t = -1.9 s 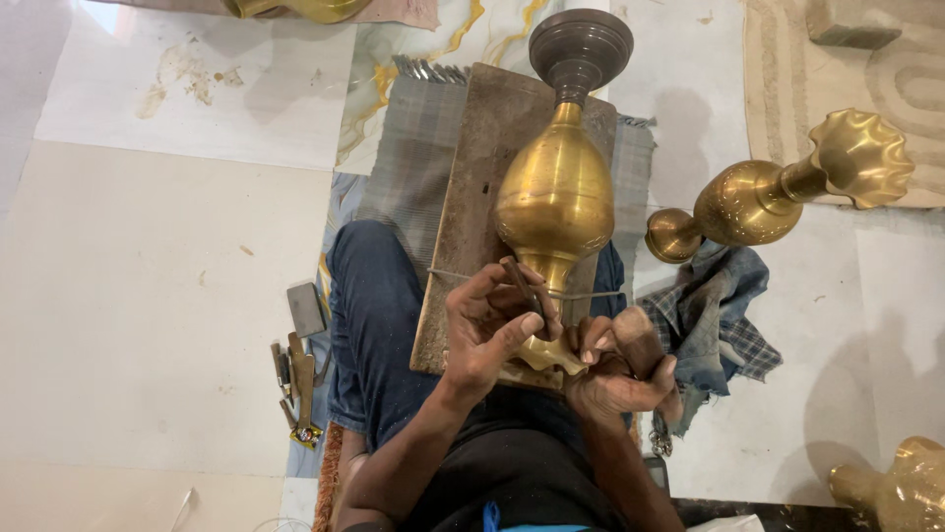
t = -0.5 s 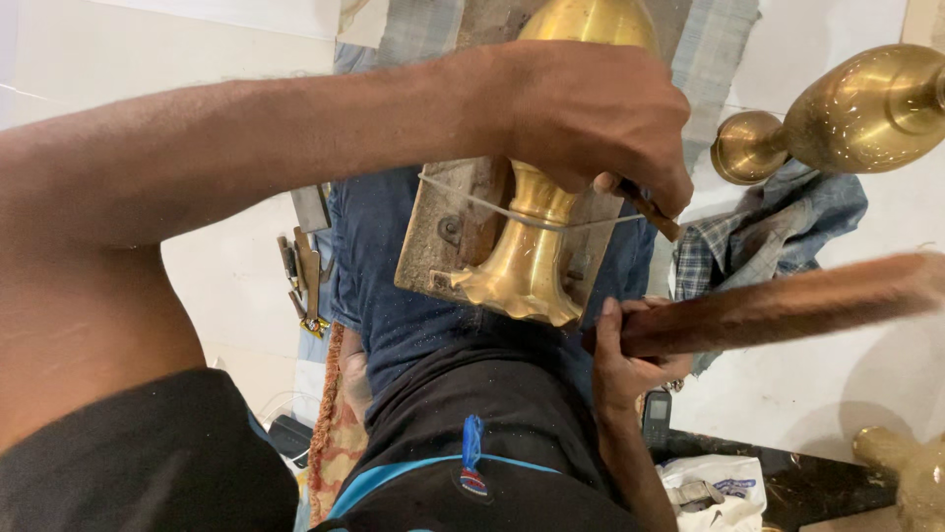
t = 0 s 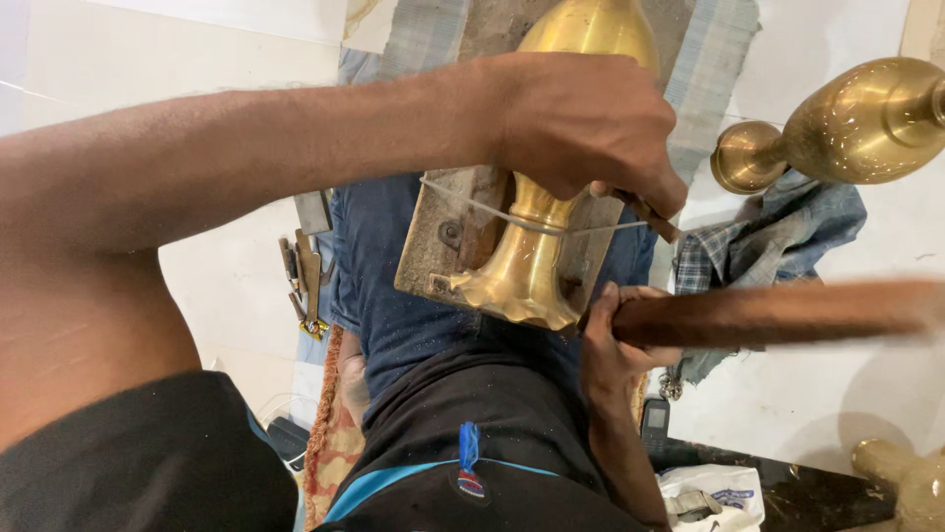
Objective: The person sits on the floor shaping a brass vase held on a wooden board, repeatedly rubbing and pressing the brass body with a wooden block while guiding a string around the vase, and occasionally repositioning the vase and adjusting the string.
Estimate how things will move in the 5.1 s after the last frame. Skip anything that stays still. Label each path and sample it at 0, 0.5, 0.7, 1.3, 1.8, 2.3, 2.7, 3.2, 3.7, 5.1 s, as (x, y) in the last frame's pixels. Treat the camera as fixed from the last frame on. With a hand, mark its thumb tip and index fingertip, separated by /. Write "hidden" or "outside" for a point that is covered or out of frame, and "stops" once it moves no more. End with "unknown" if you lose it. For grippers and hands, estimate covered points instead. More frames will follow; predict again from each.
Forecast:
wooden mallet stick: (775, 315) (736, 265) (729, 274) (740, 321) (788, 286) (677, 191) (592, 186) (755, 172) (820, 337) (750, 358)
small metal chisel: (650, 216) (651, 214) (646, 222) (648, 235) (660, 218) (643, 189) (629, 164) (610, 132) (662, 209) (644, 230)
left hand: (625, 185)/(659, 207) (636, 182)/(662, 201) (629, 184)/(656, 211) (640, 186)/(636, 201) (623, 174)/(659, 198) (580, 162)/(637, 167) (570, 185)/(568, 178) (594, 141)/(632, 99) (620, 166)/(674, 186) (643, 190)/(630, 205)
right hand: (606, 282)/(629, 286) (593, 289)/(623, 284) (589, 292)/(620, 284) (613, 275)/(635, 280) (647, 302)/(670, 300) (743, 297)/(783, 257) (730, 286)/(743, 216) (623, 273)/(649, 259) (664, 297)/(696, 298) (638, 279)/(658, 285)

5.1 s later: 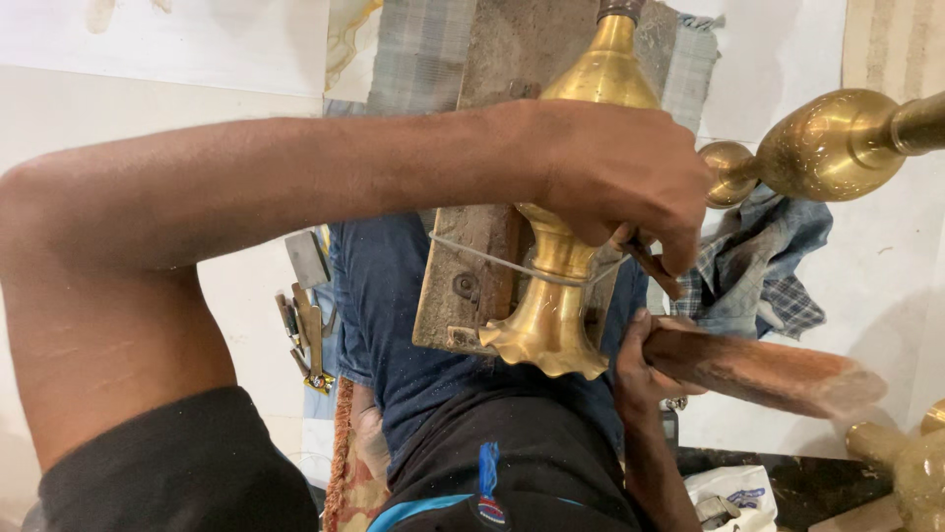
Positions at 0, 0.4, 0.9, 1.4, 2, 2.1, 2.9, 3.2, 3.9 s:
wooden mallet stick: (756, 371) (783, 338) (855, 322) (693, 180) (597, 229) (595, 230) (595, 198) (590, 223) (588, 212)
small metal chisel: (653, 267) (665, 257) (670, 238) hidden hidden hidden hidden hidden hidden
left hand: (647, 229)/(637, 244) (636, 221)/(679, 245) (615, 202)/(681, 219) (573, 224)/(592, 201) (560, 225)/(563, 198) (574, 229)/(574, 215) (560, 212)/(570, 213) (566, 223)/(567, 223) (577, 197)/(583, 198)
right hand: (640, 302)/(660, 308) (664, 314)/(682, 322) (722, 306)/(746, 310) (770, 301)/(790, 248) (784, 289)/(779, 222) (778, 294)/(776, 225) (774, 268)/(779, 204) (763, 276)/(765, 191) (748, 312)/(781, 236)

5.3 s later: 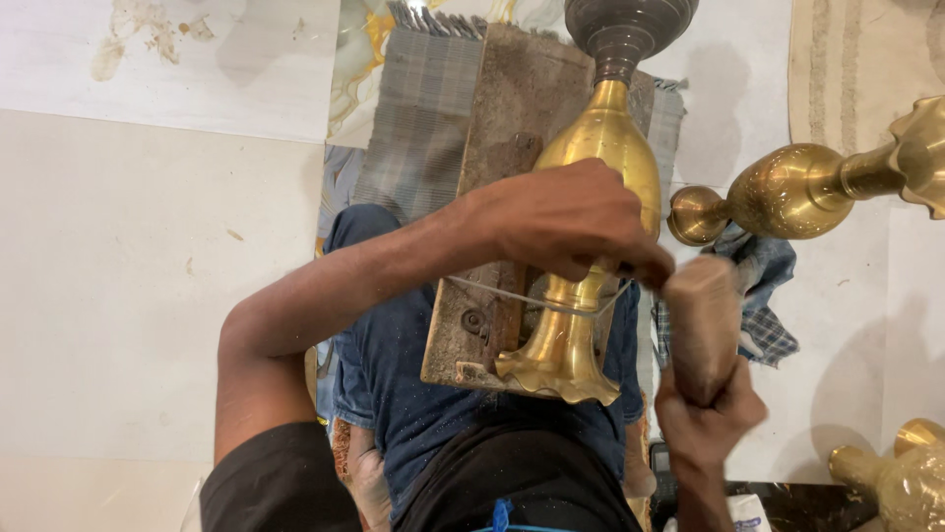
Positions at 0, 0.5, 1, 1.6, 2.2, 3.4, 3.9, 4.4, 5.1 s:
wooden mallet stick: (703, 328) (689, 318) (741, 301) (695, 196) (581, 192) (830, 337) (696, 322) (720, 274) (677, 212)
small metal chisel: (635, 272) (656, 263) (655, 250) (590, 219) (547, 243) (643, 265) (635, 274) (629, 227) (580, 224)
left hand: (626, 256)/(673, 278) (624, 244)/(671, 256) (607, 240)/(665, 238) (575, 224)/(608, 189) (549, 233)/(575, 211) (584, 236)/(649, 255) (611, 246)/(658, 274) (598, 238)/(654, 215) (570, 220)/(597, 210)
right hand: (674, 370)/(692, 358) (640, 369)/(661, 362) (728, 350)/(745, 345) (805, 303)/(814, 258) (766, 261)/(777, 218) (724, 336)/(758, 330) (676, 348)/(703, 342) (657, 345)/(679, 332) (793, 313)/(807, 274)

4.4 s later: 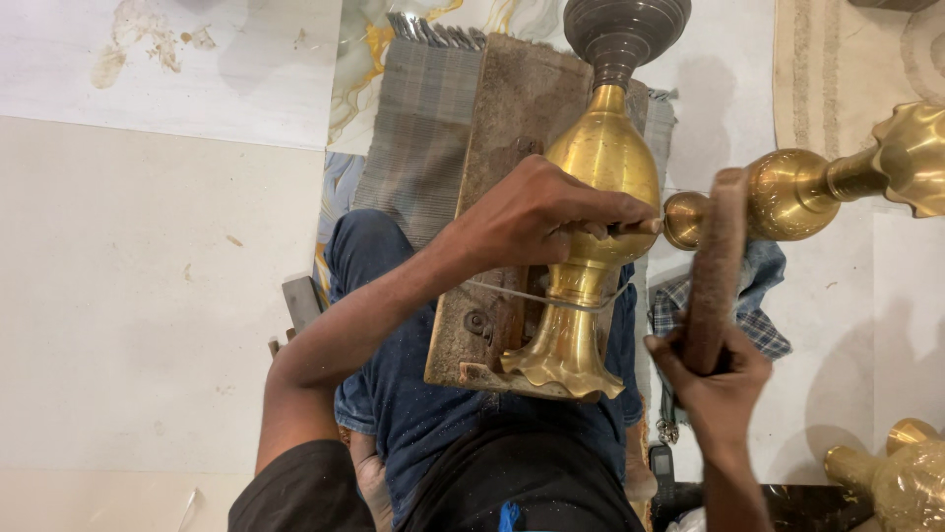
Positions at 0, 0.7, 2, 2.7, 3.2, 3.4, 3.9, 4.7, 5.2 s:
wooden mallet stick: (715, 275) (673, 213) (607, 260) (714, 270) (712, 262) (680, 256) (660, 236) (588, 245) (587, 264)
small metal chisel: (628, 228) (579, 226) hidden (609, 212) hidden hidden hidden hidden hidden
left hand: (597, 239)/(652, 215) (569, 222)/(595, 212) (580, 251)/(579, 250) (587, 229)/(618, 200) (600, 243)/(623, 225) (577, 231)/(602, 223) (577, 237)/(583, 241) (565, 250)/(568, 252) (597, 268)/(582, 229)
right hand: (655, 346)/(677, 332) (788, 309)/(800, 270) (751, 304)/(750, 260) (695, 328)/(720, 321) (771, 315)/(789, 284) (772, 309)/(786, 274) (764, 294)/(769, 245) (752, 301)/(750, 249) (744, 308)/(733, 248)

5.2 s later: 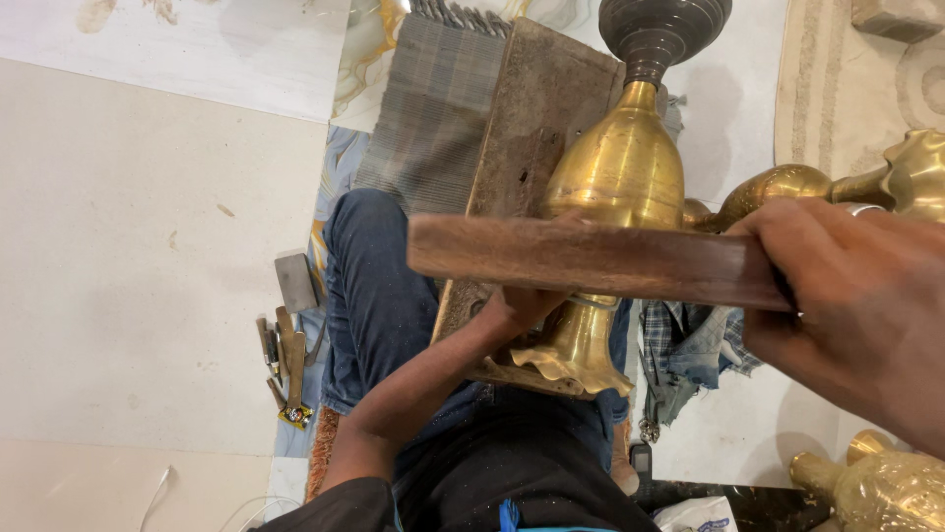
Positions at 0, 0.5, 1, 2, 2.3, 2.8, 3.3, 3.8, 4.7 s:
wooden mallet stick: (598, 262) (713, 252) (670, 288) (672, 314) (739, 374) (709, 311) (697, 297) (656, 266) (627, 268)
small metal chisel: hidden hidden hidden (666, 274) (657, 291) (659, 284) hidden hidden hidden
left hand: (602, 267)/(590, 226) (584, 234)/(603, 235) (597, 249)/(603, 231) (618, 230)/(674, 259) (624, 246)/(671, 281) (621, 254)/(661, 266) (595, 253)/(632, 241) (576, 231)/(578, 243) (593, 252)/(605, 237)
right hand: (752, 316)/(747, 256) (777, 322)/(787, 273) (782, 336)/(784, 276) (612, 362)/(627, 354) (659, 350)/(668, 354) (690, 342)/(718, 345) (750, 359)/(779, 342) (750, 329)/(762, 296) (742, 310)/(756, 263)

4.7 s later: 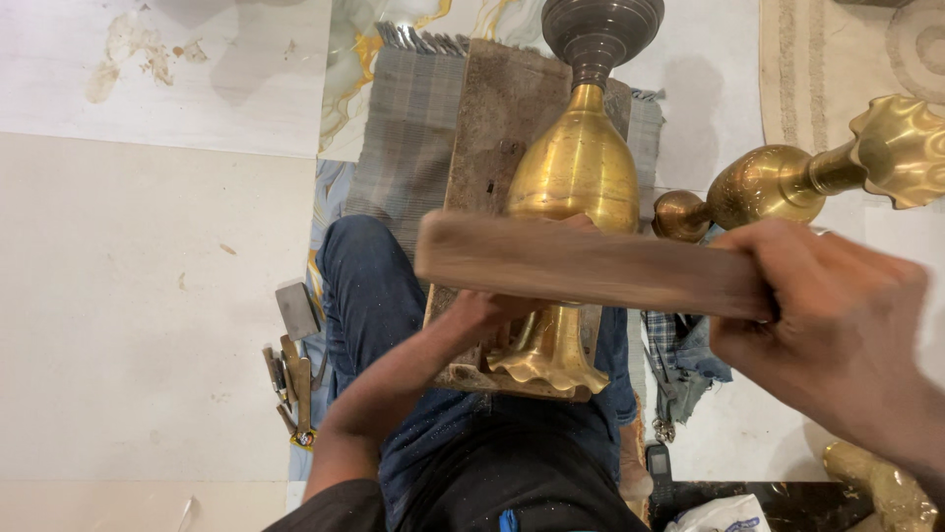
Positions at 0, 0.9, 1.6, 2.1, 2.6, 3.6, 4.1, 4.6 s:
brass vase with dark base: (573, 189) (573, 189) (574, 205) (578, 217) (612, 164) stops
wooden mallet stick: (598, 267) (753, 369) (665, 416) (652, 394) (756, 405) (631, 229) (614, 224) (677, 187)
small metal chisel: hidden (509, 192) (488, 281) (505, 322) (561, 206) (528, 283) (553, 260) (578, 237)
left hand: (574, 254)/(583, 238) (522, 189)/(530, 165) (505, 302)/(500, 273) (515, 352)/(519, 316) (574, 235)/(573, 197) (545, 256)/(562, 227) (545, 264)/(576, 230) (544, 265)/(583, 213)
right hand: (714, 298)/(721, 250) (626, 390)/(645, 382) (680, 430)/(585, 362) (704, 405)/(614, 398) (672, 372)/(699, 349) (716, 302)/(700, 224) (702, 294)/(691, 227) (741, 282)/(793, 197)

